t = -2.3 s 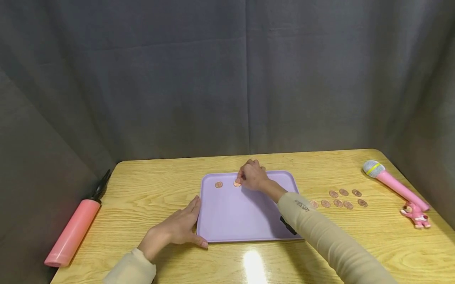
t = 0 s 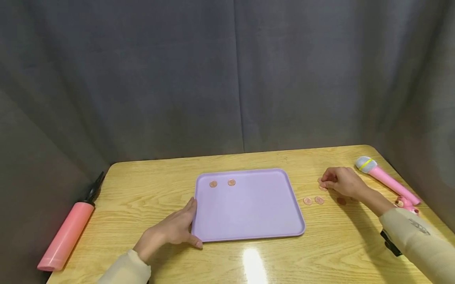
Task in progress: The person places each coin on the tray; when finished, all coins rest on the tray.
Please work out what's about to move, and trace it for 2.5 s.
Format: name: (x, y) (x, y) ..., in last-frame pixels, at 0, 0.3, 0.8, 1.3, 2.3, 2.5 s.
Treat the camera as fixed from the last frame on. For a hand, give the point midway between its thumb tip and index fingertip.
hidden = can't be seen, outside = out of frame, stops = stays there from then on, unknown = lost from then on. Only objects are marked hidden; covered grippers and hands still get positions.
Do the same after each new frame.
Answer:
copper coin: (323, 184) (321, 182) (320, 180) (311, 173) (258, 178) (257, 177)
right hand: (317, 181) (315, 180) (315, 177) (306, 172) (256, 173) (256, 173)

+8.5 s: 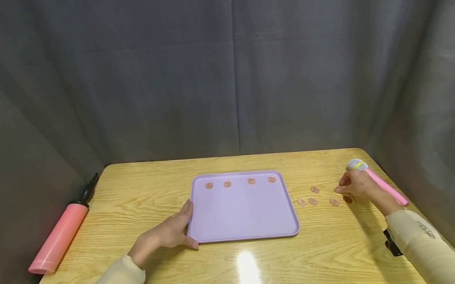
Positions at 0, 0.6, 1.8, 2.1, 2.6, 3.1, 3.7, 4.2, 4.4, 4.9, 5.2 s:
copper coin: (341, 189) (342, 189) (259, 172) (220, 186) (207, 195) stops
right hand: (333, 187) (336, 187) (259, 170) (223, 181) (212, 188) (213, 190) (259, 169) (299, 187) (294, 188) (293, 188) (310, 192)

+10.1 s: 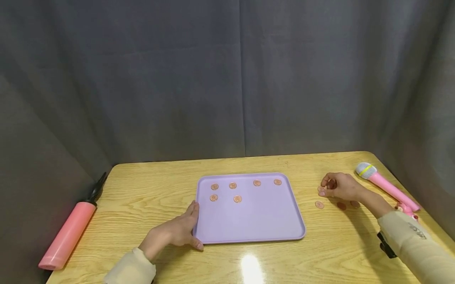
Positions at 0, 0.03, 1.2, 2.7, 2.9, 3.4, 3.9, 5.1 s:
copper coin: (321, 190) (322, 190) (316, 187) (260, 197) (260, 197) (261, 199) (264, 204) (265, 207)
right hand: (316, 187) (316, 188) (311, 184) (261, 192) (261, 192) (262, 193) (266, 197) (311, 184)

